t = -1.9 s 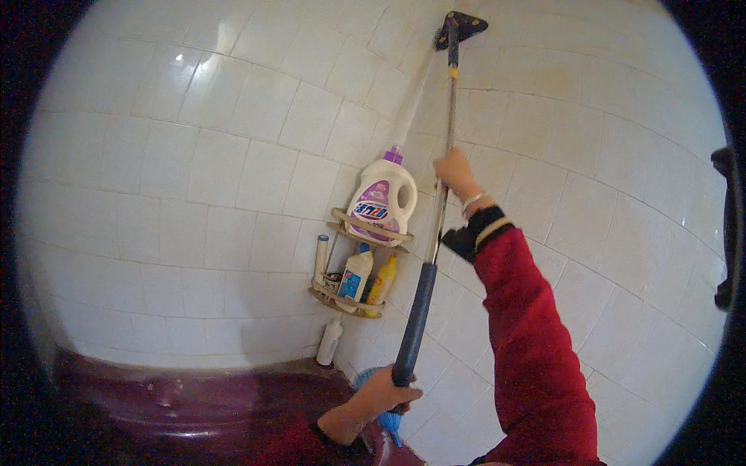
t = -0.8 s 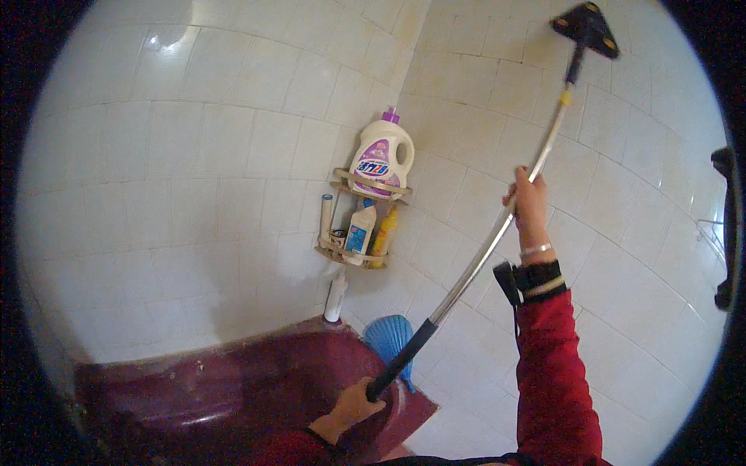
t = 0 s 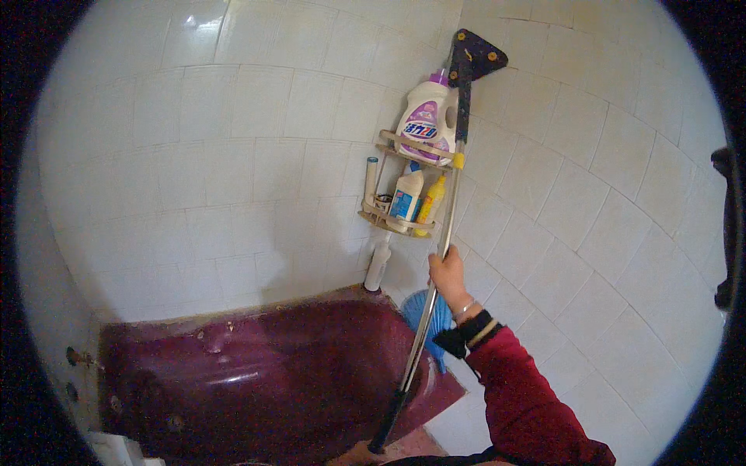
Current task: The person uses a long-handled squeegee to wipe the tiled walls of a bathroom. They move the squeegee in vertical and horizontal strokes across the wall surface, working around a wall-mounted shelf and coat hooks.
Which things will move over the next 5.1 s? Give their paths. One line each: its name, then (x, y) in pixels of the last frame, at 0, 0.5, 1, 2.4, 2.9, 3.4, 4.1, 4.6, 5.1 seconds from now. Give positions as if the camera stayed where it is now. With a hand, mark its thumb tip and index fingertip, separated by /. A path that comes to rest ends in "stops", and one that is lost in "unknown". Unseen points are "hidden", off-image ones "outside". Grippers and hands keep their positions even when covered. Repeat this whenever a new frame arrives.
long-handled squeegee mop with triangular head: (449, 227) (463, 151) (481, 132) (478, 345) (541, 128) (550, 254) (610, 163) (520, 403) (642, 249)
left hand: (384, 460)/(379, 453) (408, 398)/(404, 391) (397, 397)/(392, 390) (379, 461)/(377, 456) (473, 384)/(461, 386) (408, 436)/(404, 434) (471, 403)/(463, 399) outside (454, 460)/(437, 457)
right hand: (432, 254)/(439, 252) (450, 156)/(460, 157) (463, 146)/(465, 142) (438, 375)/(445, 371) (529, 142)/(535, 146) (512, 298)/(518, 293) (596, 176)/(601, 182) (457, 433)/(473, 426) (616, 271)/(625, 273)

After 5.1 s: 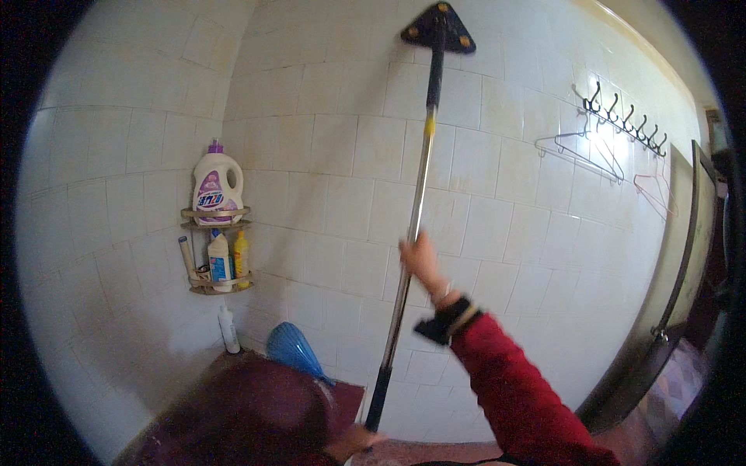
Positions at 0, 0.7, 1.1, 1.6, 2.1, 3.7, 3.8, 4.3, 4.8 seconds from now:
long-handled squeegee mop with triangular head: (416, 213) (421, 339) (462, 249) (528, 143) (393, 165) (301, 161) (282, 171) (316, 216) (398, 225)
left hand: (388, 434)/(376, 441) outside (337, 437)/(320, 427) (421, 343)/(401, 335) (412, 401)/(397, 396) (331, 378)/(320, 378) (337, 379)/(329, 379) (355, 436)/(347, 432) (326, 442)/(312, 429)
right hand: (398, 240)/(411, 237) (385, 376)/(398, 369) (434, 275)/(442, 265) (517, 136)/(517, 144) (386, 187)/(394, 183) (293, 177)/(305, 175) (278, 189)/(289, 185) (309, 247)/(316, 240) (374, 251)/(382, 243)

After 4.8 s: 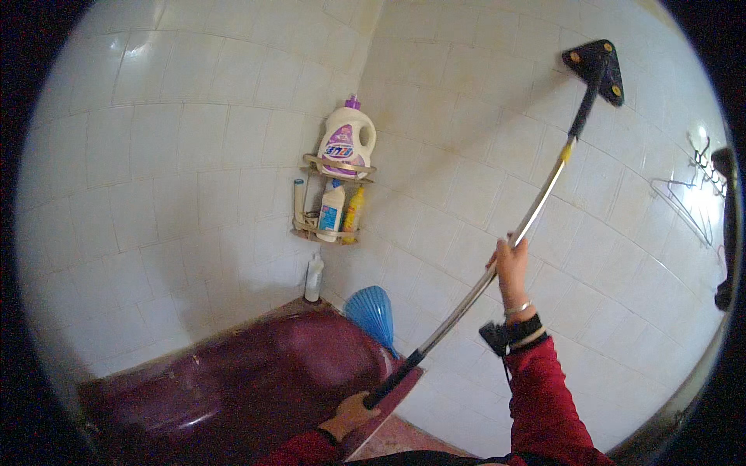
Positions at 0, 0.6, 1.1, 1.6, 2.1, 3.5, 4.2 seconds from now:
long-handled squeegee mop with triangular head: (527, 221) (413, 140) (408, 228) (552, 280) (464, 226) (409, 311) (526, 344)
left hand: (380, 410)/(371, 394) (404, 368)/(398, 366) (386, 445)/(378, 438) (372, 424)/(363, 411) (419, 439)/(410, 429) outside (447, 354)/(436, 337)
right hand: (500, 239)/(509, 234) (400, 154)/(410, 152) (397, 261)/(402, 255) (522, 295)/(529, 289) (448, 259)/(451, 253) (382, 351)/(385, 345) (515, 381)/(520, 378)

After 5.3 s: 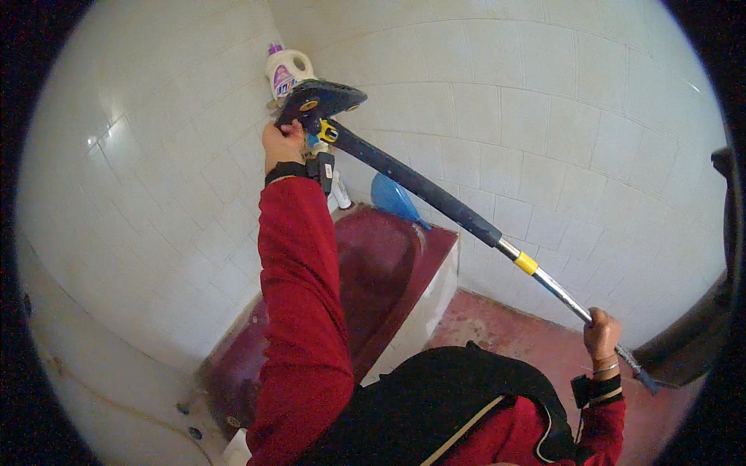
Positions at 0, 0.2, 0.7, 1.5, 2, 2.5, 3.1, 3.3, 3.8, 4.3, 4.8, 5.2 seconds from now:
long-handled squeegee mop with triangular head: (554, 288) (551, 290) (553, 281) (529, 318) (491, 291) (370, 91) (321, 92) (357, 117) (589, 314) (452, 84) (331, 60) (546, 43)
left hand: (277, 116)/(286, 112) (292, 135)/(310, 129) (327, 127)/(342, 121) (477, 111)/(457, 100) (448, 121)/(430, 102) (348, 38)/(327, 37) (321, 60)/(315, 59) (352, 83)/(342, 81) (583, 306)/(558, 245) (439, 45)/(395, 30) (336, 27)/(321, 21) outside
right hand: (593, 320)/(591, 311) (584, 321)/(583, 314) (581, 323)/(585, 314) (524, 400)/(531, 407) (477, 445)/(483, 446) (454, 277)/(469, 290) (416, 276)/(436, 241) (473, 339)/(492, 308) outside (516, 347)/(530, 343) (447, 283)/(472, 248) (497, 348)/(487, 355)

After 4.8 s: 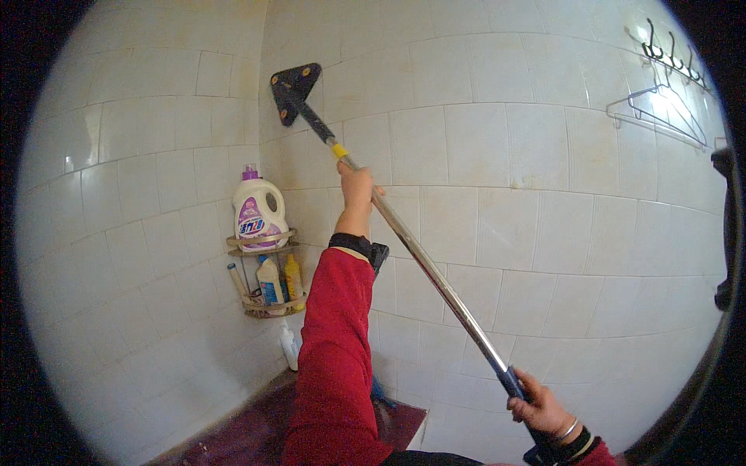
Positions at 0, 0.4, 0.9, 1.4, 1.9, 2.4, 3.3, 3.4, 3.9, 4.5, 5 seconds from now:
long-handled squeegee mop with triangular head: (381, 206) (575, 206) (600, 158) (392, 120) (439, 238) (647, 288) (383, 218) (360, 236) (434, 265) (647, 348) (567, 323)
left hand: (368, 170)/(349, 159) (561, 165)/(528, 126) (598, 153)/(583, 101) (390, 93)/(361, 71) (431, 212)/(396, 182) (653, 295)/(657, 245) (385, 201)/(352, 169) (358, 213)/(326, 186) (432, 251)/(398, 212) (651, 361)/(657, 313) (573, 340)/(563, 293)
right hand: (510, 404)/(514, 373) (553, 434)/(543, 446) (547, 407)/(547, 391) (472, 326)/(482, 309) (529, 419)/(538, 401) outside (465, 396)/(475, 385) (456, 392)/(464, 379) (500, 432)/(509, 426) outside outside

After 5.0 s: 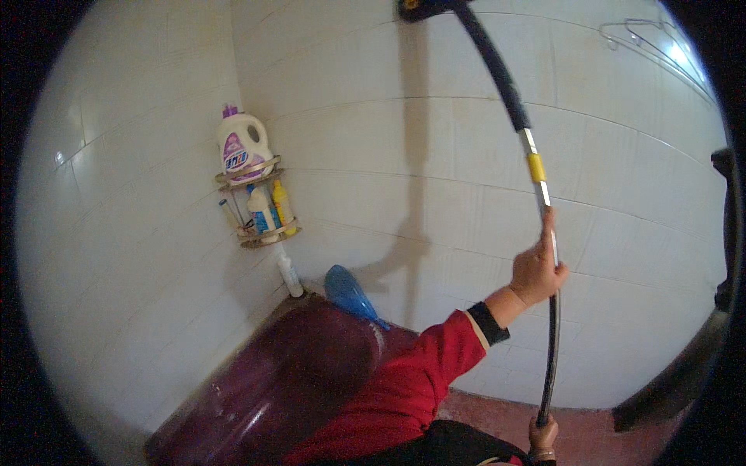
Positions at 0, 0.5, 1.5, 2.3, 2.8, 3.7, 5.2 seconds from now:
long-handled squeegee mop with triangular head: (552, 247) (373, 175) (365, 210) (511, 235) (621, 339) (398, 181) (549, 267)
left hand: (555, 264)/(541, 209) (373, 163)/(333, 135) (363, 197)/(328, 178) (519, 241)/(482, 198) (632, 356)/(629, 314) (397, 165)/(353, 137) (561, 265)/(521, 231)
right hand: (534, 418)/(540, 421) (469, 347)/(477, 342) (481, 342)/(494, 338) (577, 394)/(584, 396) outside (522, 361)/(532, 352) (624, 393)/(629, 392)

